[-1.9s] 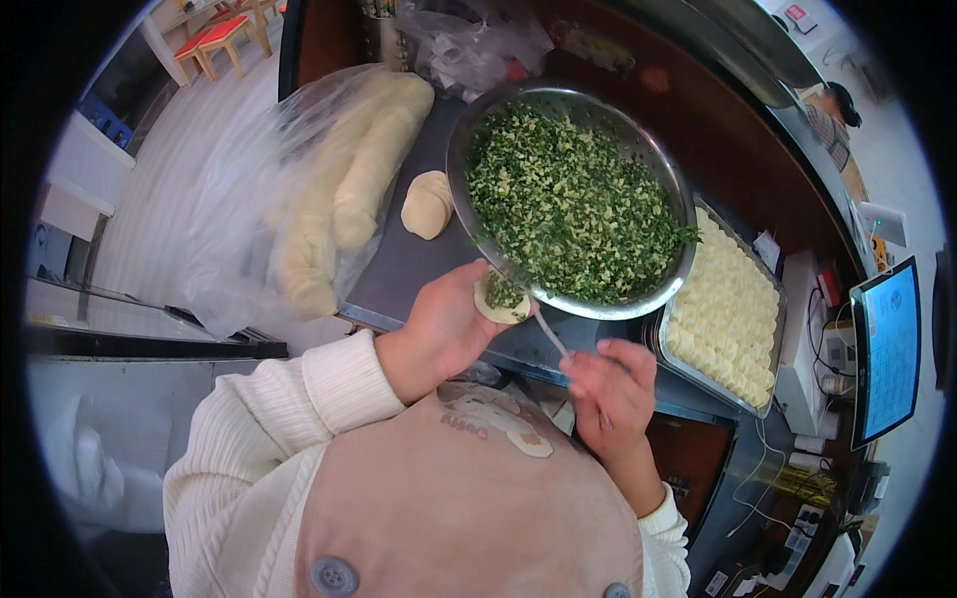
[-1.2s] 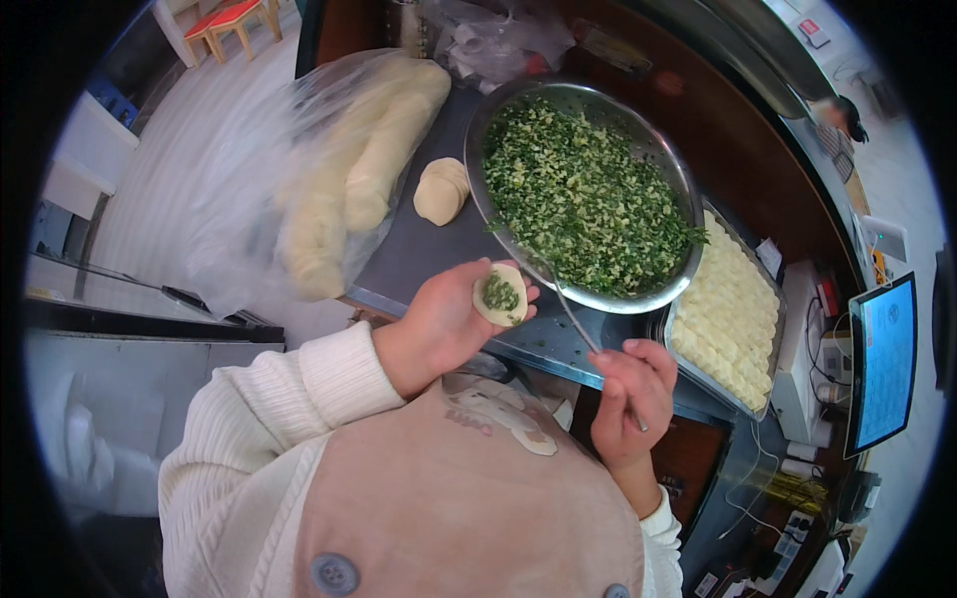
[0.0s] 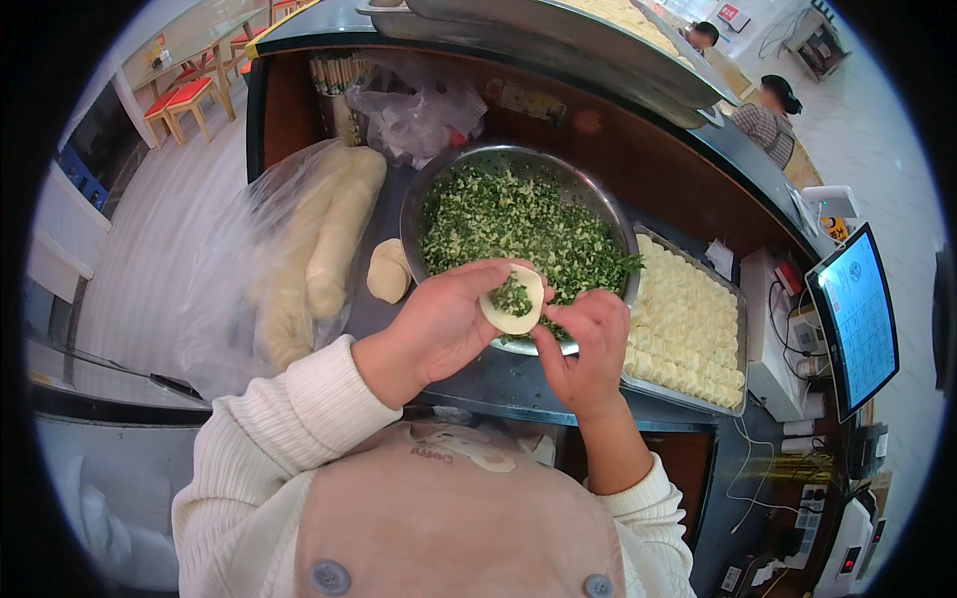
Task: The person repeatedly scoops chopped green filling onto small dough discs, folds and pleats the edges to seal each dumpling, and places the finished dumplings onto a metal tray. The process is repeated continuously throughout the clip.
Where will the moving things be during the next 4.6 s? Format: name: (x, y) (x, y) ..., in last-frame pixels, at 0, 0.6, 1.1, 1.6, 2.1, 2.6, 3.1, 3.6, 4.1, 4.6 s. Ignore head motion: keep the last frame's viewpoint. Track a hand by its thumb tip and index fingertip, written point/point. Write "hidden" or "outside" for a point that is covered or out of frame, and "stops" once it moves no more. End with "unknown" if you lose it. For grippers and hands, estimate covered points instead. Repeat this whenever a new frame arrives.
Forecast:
round dumpling wrapper: (513, 298) (535, 328) (537, 382) (539, 365) (547, 379) (530, 382) (512, 350) (538, 325) (527, 325) (546, 352)
left hand: (501, 266)/(536, 269) (530, 294)/(565, 299) (566, 401)/(572, 353) (573, 371)/(591, 349) (541, 347)/(580, 350) (526, 346)/(585, 332) (513, 368)/(562, 328) (518, 328)/(506, 318) (515, 337)/(508, 360) (526, 361)/(519, 355)
right hand: (537, 330)/(547, 313) (549, 320)/(563, 308) (571, 377)/(595, 354) (583, 359)/(587, 302) (557, 408)/(528, 314) (560, 337)/(494, 311) (521, 353)/(483, 299) (586, 298)/(551, 293) (542, 340)/(533, 321) (544, 371)/(545, 350)

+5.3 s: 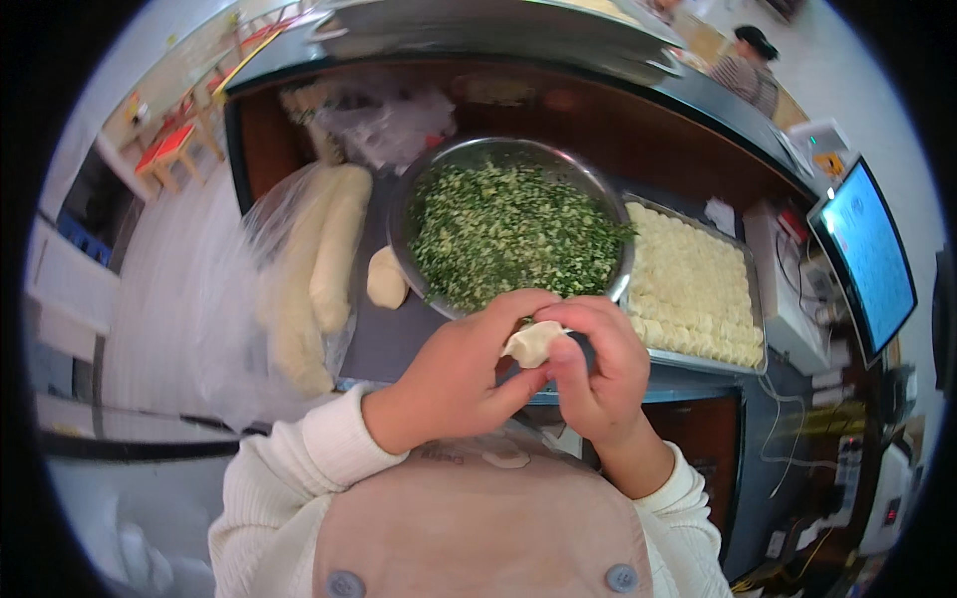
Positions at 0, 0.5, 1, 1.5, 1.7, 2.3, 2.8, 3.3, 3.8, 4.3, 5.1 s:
metal spoon: hidden (544, 323) (544, 323) (544, 323) (544, 323) (534, 304) (554, 315) (554, 285) (519, 319) (543, 288) hidden
round dumpling wrapper: (534, 342) (740, 322) (748, 317) hidden hidden hidden hidden hidden hidden hidden hidden
round dumpling wrapper: (386, 283) (386, 283) (386, 283) (386, 283) (386, 283) (383, 281) (370, 324) (403, 278) (486, 265) stops
left hand: (536, 373)/(546, 303) (492, 337)/(496, 296) (411, 310)/(410, 303) (375, 311)/(375, 313) (396, 323)/(384, 312) (380, 298)/(377, 289) (375, 311)/(380, 301) (392, 255)/(419, 250) (463, 246)/(493, 240) (464, 235)/(492, 232) (470, 236)/(506, 236)
right hand: (552, 336)/(548, 317) (742, 314)/(738, 321) (754, 311)/(755, 320) (755, 318)/(757, 322) (747, 296)/(750, 291) (541, 322)/(536, 307) (554, 319)/(548, 312) (605, 281)/(584, 281) (536, 359)/(530, 342) (581, 309)/(571, 301) (525, 300)/(527, 280)

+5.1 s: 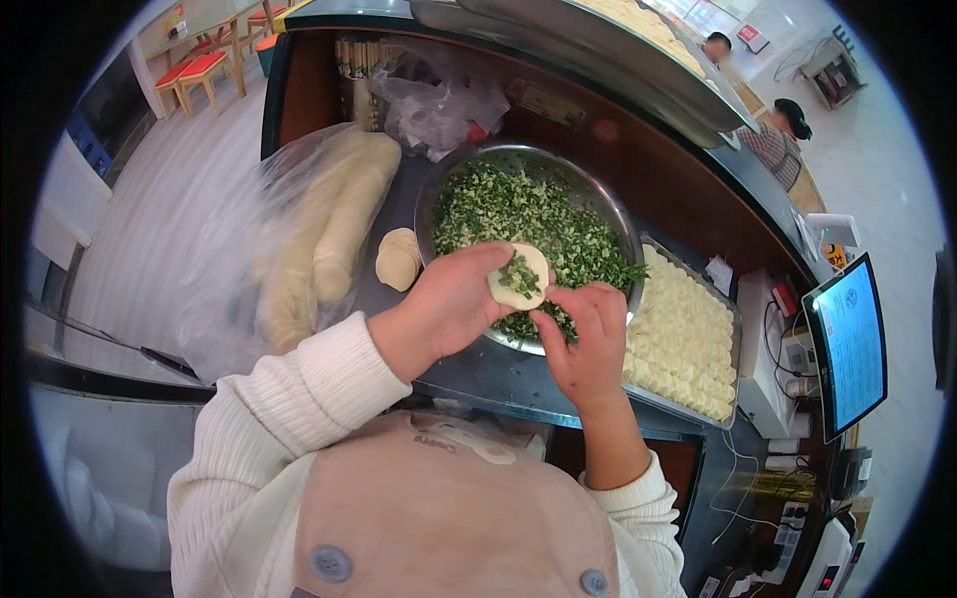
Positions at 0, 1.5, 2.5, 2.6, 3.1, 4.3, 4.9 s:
round dumpling wrapper: (519, 277) (551, 377) (534, 365) (525, 353) (535, 314) (560, 352) (557, 347)
left hand: (502, 243)/(535, 251) (580, 369)/(600, 356) (531, 327)/(581, 324) (530, 313)/(578, 320) (530, 345)/(515, 294) (539, 342)/(518, 349) (562, 391)/(569, 329)
right hand: (540, 317)/(549, 300) (591, 359)/(584, 311) (560, 321)/(506, 289) (535, 328)/(504, 286) (574, 292)/(550, 285) (547, 369)/(559, 345) (571, 360)/(575, 336)

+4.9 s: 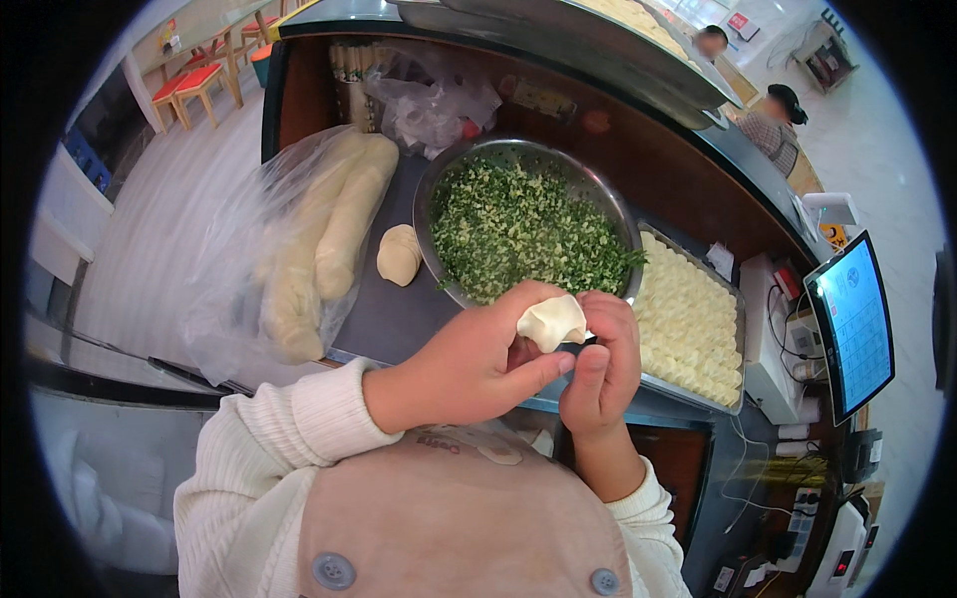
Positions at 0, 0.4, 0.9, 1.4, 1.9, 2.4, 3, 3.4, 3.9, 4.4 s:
metal spoon: hidden hidden (555, 329) (555, 329) (555, 329) (563, 315) (571, 298) (556, 325) (564, 293) (537, 322)
round dumpling wrapper: (552, 321) (550, 331) (740, 341) (728, 342) hidden hidden hidden hidden hidden hidden
round dumpling wrapper: (398, 257) (398, 257) hidden hidden hidden (391, 246) (368, 279) (383, 294) (425, 263) (513, 271)
left hand: (561, 370)/(566, 309) (550, 364)/(560, 298) (458, 296)/(462, 264) (408, 271)/(407, 252) (384, 300)/(380, 286) (393, 271)/(386, 261) (365, 256)/(385, 259) (393, 279)/(403, 279) (411, 230)/(439, 231) (490, 239)/(517, 242)
right hand: (568, 338)/(572, 315) (575, 325)/(570, 318) (749, 335)/(747, 341) (731, 339)/(732, 346) (774, 332)/(769, 335) (538, 364)/(542, 323) (574, 295)/(573, 288) (563, 327)/(558, 323) (603, 293)/(580, 292) (543, 359)/(540, 343)

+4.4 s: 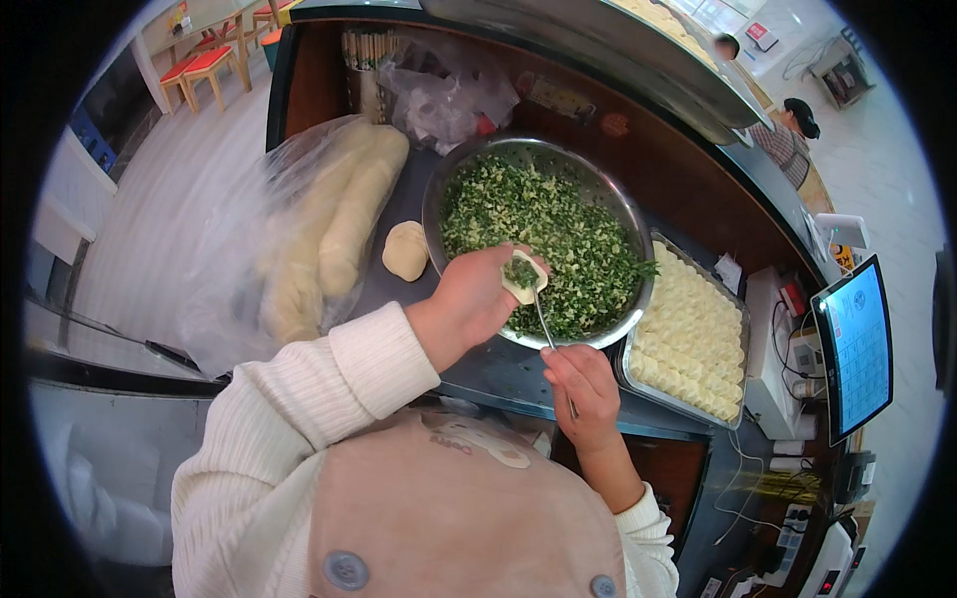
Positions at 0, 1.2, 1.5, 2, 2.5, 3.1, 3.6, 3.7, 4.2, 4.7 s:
metal spoon: (547, 335) (565, 311) (564, 309) (558, 336) (552, 365) (552, 365) hidden hidden hidden hidden
round dumpling wrapper: (523, 277) (503, 245) (502, 242) (525, 264) (533, 289) (543, 332) (551, 391) (546, 406) (570, 392) (586, 397)
left hand: (502, 242)/(529, 247) (486, 215)/(511, 213) (483, 210)/(507, 209) (508, 227)/(536, 230) (509, 240)/(546, 245) (541, 271)/(583, 289) (567, 374)/(587, 338) (580, 377)/(598, 338) (599, 377)/(605, 355) (566, 341)/(595, 342)
right hand: (550, 369)/(549, 355) (578, 341)/(582, 335) (580, 340)/(583, 333) (544, 311)/(569, 290) (563, 311)/(571, 296) (564, 312)/(577, 304) (586, 355)/(605, 343) (585, 368)/(602, 352) (597, 366)/(602, 322) (583, 385)/(545, 297)

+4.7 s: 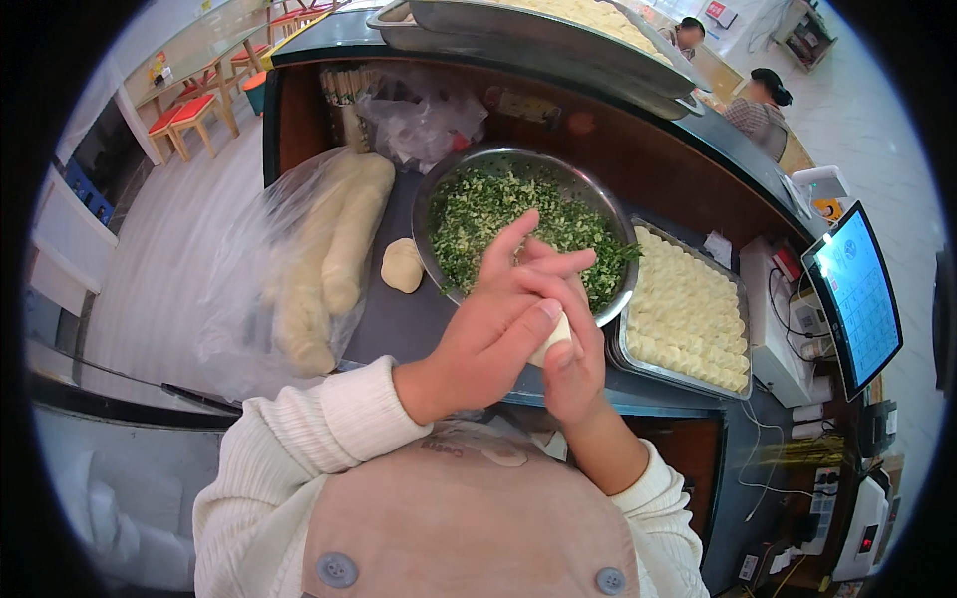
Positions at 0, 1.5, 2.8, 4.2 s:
round dumpling wrapper: (552, 339) (541, 307) (547, 317) (733, 316)
left hand: (545, 312)/(574, 312) (523, 304)/(507, 307) (566, 365)/(565, 309) (421, 369)/(418, 368)
right hand: (562, 344)/(520, 276) (578, 281)/(553, 275) (561, 329)/(565, 322) (740, 310)/(741, 316)

